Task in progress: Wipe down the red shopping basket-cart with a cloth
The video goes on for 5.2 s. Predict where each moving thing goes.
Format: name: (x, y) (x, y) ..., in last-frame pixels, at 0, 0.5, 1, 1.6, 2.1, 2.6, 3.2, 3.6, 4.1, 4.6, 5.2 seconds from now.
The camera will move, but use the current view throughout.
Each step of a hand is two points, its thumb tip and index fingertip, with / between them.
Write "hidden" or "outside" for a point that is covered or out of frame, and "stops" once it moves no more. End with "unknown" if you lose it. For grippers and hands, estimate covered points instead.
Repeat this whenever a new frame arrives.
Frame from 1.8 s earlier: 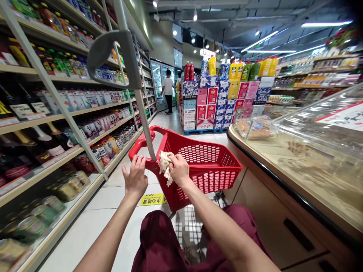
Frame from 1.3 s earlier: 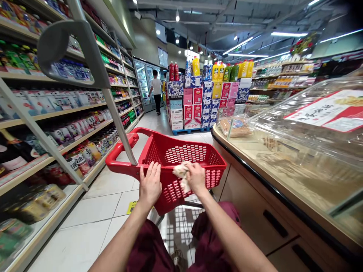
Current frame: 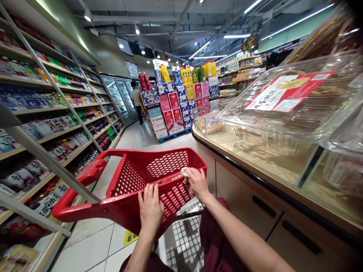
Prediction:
red shopping basket-cart: (147, 183) (151, 187) (158, 185) (152, 184) (152, 182) (153, 186) (154, 186) (155, 188) (156, 187) (156, 187) (158, 191)
off-white cleaning cloth: (186, 174) (195, 170) (197, 170) (181, 177) (192, 171) (194, 171) (169, 183) (165, 184) (153, 188) (136, 193) (138, 196)
left hand: (159, 199)/(158, 185) (161, 204)/(159, 187) (168, 205)/(165, 187) (166, 202)/(164, 185) (167, 203)/(163, 185) (168, 203)/(165, 185) (160, 206)/(158, 187) (152, 208)/(150, 189) (145, 212)/(141, 192) (126, 217)/(122, 196) (101, 224)/(99, 200)
right hand: (192, 176)/(186, 171) (196, 175)/(190, 171) (195, 176)/(189, 172) (184, 181)/(179, 175) (196, 176)/(190, 169) (192, 177)/(188, 170) (175, 188)/(169, 180) (171, 190)/(166, 181) (163, 194)/(156, 185) (146, 199)/(138, 191) (138, 203)/(131, 203)

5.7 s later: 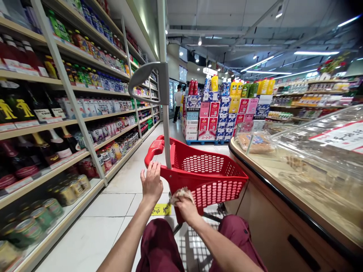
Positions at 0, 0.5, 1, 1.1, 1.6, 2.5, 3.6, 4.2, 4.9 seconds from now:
off-white cleaning cloth: (183, 196) (169, 134) (165, 131) (163, 148) (168, 136) (227, 168) (215, 173) (203, 164) (223, 167)
left hand: (157, 180)/(161, 164) (157, 181)/(162, 165) (159, 182)/(163, 166) (159, 183)/(163, 167) (163, 185)/(166, 170) (189, 161)/(188, 156) (187, 166)/(188, 159) (190, 170)/(190, 160) (188, 170)/(190, 160)
right hand: (178, 197)/(173, 199) (166, 144)/(163, 138) (165, 137)/(160, 128) (167, 155)/(163, 148) (168, 134)/(170, 132) (232, 167)/(224, 166) (218, 162)/(213, 157) (206, 164)/(202, 158) (221, 160)/(216, 156)

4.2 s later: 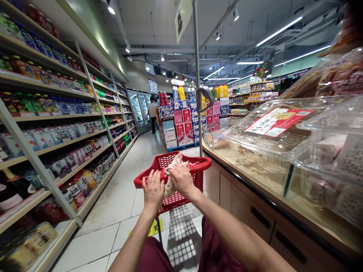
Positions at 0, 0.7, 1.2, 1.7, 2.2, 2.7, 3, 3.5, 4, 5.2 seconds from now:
red shopping basket-cart: (176, 178) (175, 180) (172, 181) (171, 183) (169, 185) (168, 184) (168, 182) (170, 178) (166, 179) (168, 184)
off-white cleaning cloth: (173, 172) (190, 170) (174, 170) (169, 175) (164, 180) (166, 172) (162, 181) (159, 180) (182, 174) (171, 182)
left hand: (162, 181)/(162, 171) (160, 182)/(161, 171) (169, 171)/(171, 169) unknown
right hand: (175, 172)/(171, 167) (187, 165)/(183, 163) (188, 162)/(185, 158) (191, 168)/(189, 160) (190, 170)/(188, 160) (188, 172)/(186, 160) (188, 171)/(186, 159) (190, 166)/(187, 157) (190, 167)/(183, 168) (198, 171)/(196, 171)

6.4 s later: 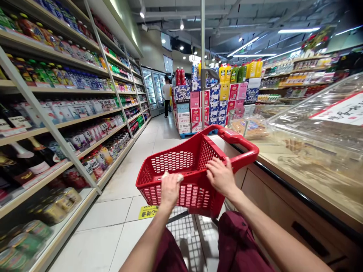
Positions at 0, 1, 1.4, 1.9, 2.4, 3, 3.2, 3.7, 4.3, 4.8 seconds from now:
off-white cleaning cloth: (175, 178) (184, 175) (176, 174) (173, 176) (152, 179) (173, 177) (171, 178) (222, 156) (226, 153) (218, 156)
left hand: (176, 182)/(178, 175) (180, 183)/(184, 175) (174, 183)/(177, 175) (170, 184)/(173, 175) (162, 184)/(164, 174) (172, 183)/(174, 174) (175, 186)/(171, 172) (167, 187)/(164, 175) (177, 189)/(176, 174) (177, 191)/(176, 174)
right hand: (211, 169)/(207, 165) (210, 173)/(205, 168) (210, 172)/(206, 167) (208, 171)/(204, 167) (208, 171)/(204, 167) (205, 170)/(201, 164) (179, 182)/(174, 175) (221, 162)/(216, 156) (228, 160)/(221, 153) (222, 165)/(215, 158)

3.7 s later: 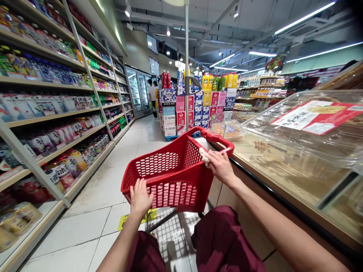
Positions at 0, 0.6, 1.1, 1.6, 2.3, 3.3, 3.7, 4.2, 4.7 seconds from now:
off-white cleaning cloth: (205, 156) (208, 154) (202, 157) (203, 155) (210, 162) (189, 166) (193, 165) (194, 162) (190, 167)
left hand: (152, 191)/(149, 179) (162, 192)/(161, 177) (162, 194)/(161, 177) (163, 193)/(161, 177) (163, 193)/(161, 177) (158, 195)/(156, 179) (150, 197)/(146, 181) (151, 198)/(146, 182) (153, 198)/(149, 181)
right hand: (204, 162)/(199, 157) (210, 160)/(204, 154) (205, 165)/(198, 159) (212, 161)/(205, 156) (209, 174)/(204, 171) (190, 169)/(186, 166) (193, 170)/(189, 165) stops

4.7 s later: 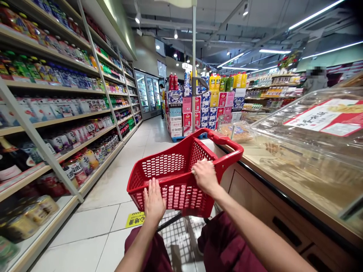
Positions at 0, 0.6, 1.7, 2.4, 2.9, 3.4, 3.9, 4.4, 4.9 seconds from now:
off-white cleaning cloth: (196, 168) (195, 168) (175, 175) (150, 186) (135, 190) (143, 189) (150, 187) (168, 183) (170, 181)
left hand: (160, 197)/(156, 180) (160, 197)/(157, 180) (180, 183)/(179, 172) (149, 190)/(152, 181) (139, 192)/(141, 184) (142, 192)/(144, 182) (144, 191)/(147, 181) (160, 188)/(163, 178) (162, 188)/(165, 178)
right hand: (198, 168)/(195, 165) (203, 171)/(195, 165) (181, 174)/(179, 163) (188, 178)/(185, 175) stops

